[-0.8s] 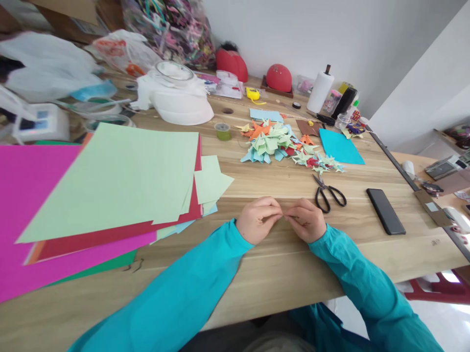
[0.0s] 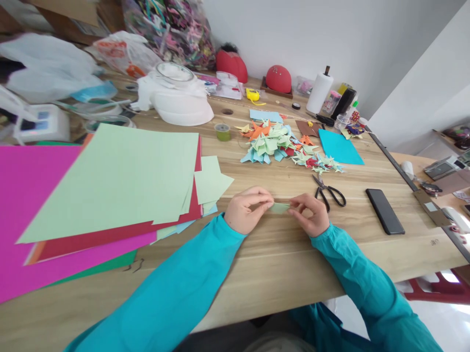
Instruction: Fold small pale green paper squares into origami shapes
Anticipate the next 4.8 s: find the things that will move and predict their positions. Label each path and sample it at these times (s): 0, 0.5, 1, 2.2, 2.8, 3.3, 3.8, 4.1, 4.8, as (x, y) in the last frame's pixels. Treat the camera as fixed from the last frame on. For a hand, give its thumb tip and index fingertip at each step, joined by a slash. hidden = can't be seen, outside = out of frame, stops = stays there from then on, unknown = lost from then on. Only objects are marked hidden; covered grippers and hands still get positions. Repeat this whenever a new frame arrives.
small pale green paper: (280, 208) (280, 209) (277, 213) (279, 198) (275, 198) (273, 197) (275, 201) (280, 205) (271, 188)
left hand: (273, 201)/(277, 205) (276, 203)/(276, 204) (278, 201)/(277, 201) (280, 204)/(279, 195) (275, 196)/(272, 194) (271, 196)/(271, 192) (274, 199)/(273, 190) (278, 202)/(278, 195) (275, 196)/(271, 196)
right hand: (291, 211)/(289, 203) (291, 209)/(290, 210) (287, 207)/(287, 208) (283, 197)/(280, 196) (274, 209)/(272, 197) (277, 204)/(274, 192) (286, 193)/(283, 196) (288, 191)/(286, 191) (275, 206)/(280, 205)

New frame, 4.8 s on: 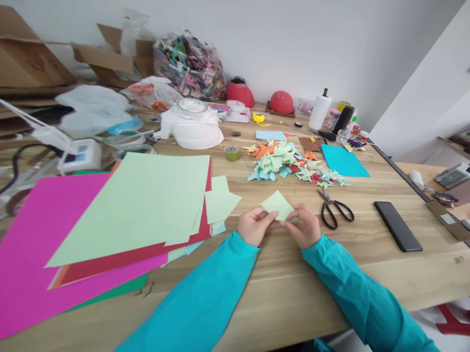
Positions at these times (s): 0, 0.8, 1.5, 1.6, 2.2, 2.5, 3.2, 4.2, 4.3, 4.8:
left hand: (282, 214)/(278, 213) (287, 222)/(287, 212) (282, 217)/(280, 216) (283, 217)/(282, 211) (284, 218)/(282, 210) (282, 217)/(281, 208) (282, 216)/(280, 209) (282, 212)/(280, 222) (282, 212)/(281, 222) (287, 217)/(284, 224)
right hand: (282, 223)/(287, 222) (288, 215)/(291, 212) (284, 222)/(288, 212) (285, 221)/(289, 215) (286, 216)/(287, 217) (287, 217)/(286, 217) (288, 215)/(286, 218) stops

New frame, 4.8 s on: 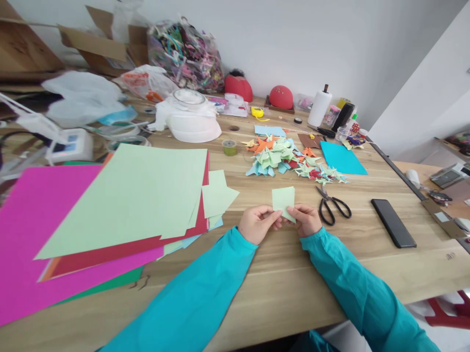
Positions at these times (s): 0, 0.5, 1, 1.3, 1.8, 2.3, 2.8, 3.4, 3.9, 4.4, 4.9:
small pale green paper: (283, 201) (284, 201) (281, 204) (276, 209) (276, 210) (274, 206) (274, 206) (270, 202) (270, 207) (271, 207) (274, 202)
left hand: (285, 212)/(282, 219) (285, 213)/(282, 220) (286, 215)/(282, 223) (286, 221)/(281, 230) (281, 217)/(277, 227) (283, 214)/(279, 224) (283, 214)/(278, 226) (280, 210)/(277, 221) (282, 222)/(281, 229) (277, 222)/(276, 230) (274, 216)/(272, 225)
right hand: (288, 208)/(288, 212) (289, 208)/(290, 212) (287, 211)/(287, 213) (284, 216)/(286, 220) (281, 214)/(284, 223) (281, 213)/(286, 224) (282, 213)/(293, 221) (289, 206)/(290, 217) (281, 219)/(284, 225) (283, 219)/(289, 224) (286, 215)/(292, 221)

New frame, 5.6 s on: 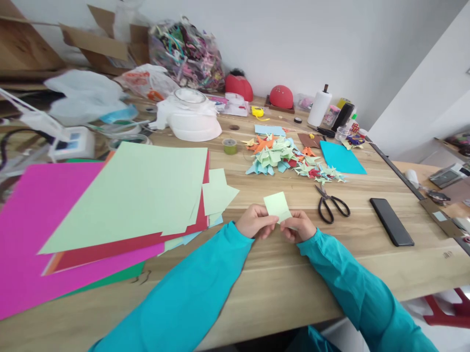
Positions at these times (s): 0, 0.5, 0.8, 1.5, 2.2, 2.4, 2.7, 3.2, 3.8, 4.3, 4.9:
small pale green paper: (277, 206) (272, 203) (250, 189) (271, 203) (269, 200) (267, 204) (269, 205) (277, 202) (278, 198) (269, 192) (276, 195)
left hand: (282, 220)/(273, 230) (274, 210)/(264, 223) (251, 197)/(245, 207) (281, 222)/(279, 229) (280, 215)/(279, 221) (282, 219)/(280, 223) (281, 221)/(279, 227) (279, 219)/(277, 227) (282, 213)/(281, 216) (273, 204)/(272, 209) (275, 201)/(274, 211)
right hand: (280, 224)/(281, 228) (287, 222)/(289, 225) (296, 214)/(298, 219) (279, 224)/(280, 229) (282, 214)/(283, 223) (281, 217)/(284, 226) (280, 217)/(285, 227) (289, 212)/(297, 224) (287, 207)/(290, 219) (294, 200)/(295, 217) (284, 206)/(285, 209)

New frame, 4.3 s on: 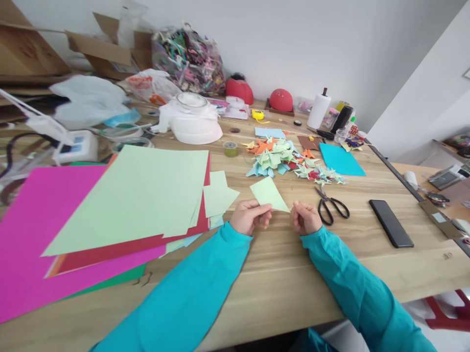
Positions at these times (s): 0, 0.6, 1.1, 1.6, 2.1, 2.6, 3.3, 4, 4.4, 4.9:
small pale green paper: (269, 194) (276, 197) (281, 207) (280, 207) (280, 202) (281, 201) (282, 203) stops
left hand: (274, 206)/(272, 211) (275, 203)/(275, 213) (272, 203)/(276, 197) (276, 207)/(273, 204) (278, 208)/(275, 199) (282, 214)/(280, 208) (284, 211)/(282, 217) (287, 219)/(285, 220) (286, 215)/(281, 223) (285, 216)/(280, 224)
right hand: (294, 202)/(295, 218) (284, 208)/(285, 211) (284, 221)/(276, 206) (280, 222)/(279, 215) (285, 210)/(284, 213) (285, 210)/(288, 206) (284, 209)/(286, 211) stops

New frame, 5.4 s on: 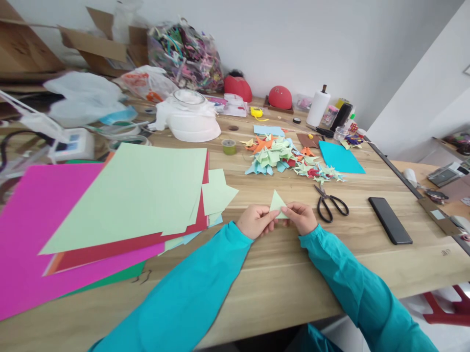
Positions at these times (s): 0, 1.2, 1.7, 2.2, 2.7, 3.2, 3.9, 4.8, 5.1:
small pale green paper: (278, 204) (276, 204) (276, 202) (275, 201) (269, 197) (271, 202) (269, 203) (283, 197) (283, 202)
left hand: (282, 212)/(276, 225) (282, 217)/(275, 224) (282, 214)/(274, 219) (281, 213)/(272, 216) (274, 206)/(266, 211) (281, 213)/(275, 220) (277, 216)/(277, 221) (276, 210)/(277, 215) (280, 213)/(276, 219)
right hand: (282, 208)/(282, 213) (278, 212)/(282, 221) (278, 215)/(280, 219) (280, 216)/(285, 220) (287, 211)/(288, 212) (281, 211)/(284, 215) (281, 212)/(286, 217) (293, 200)/(297, 207) (282, 213)/(284, 216)

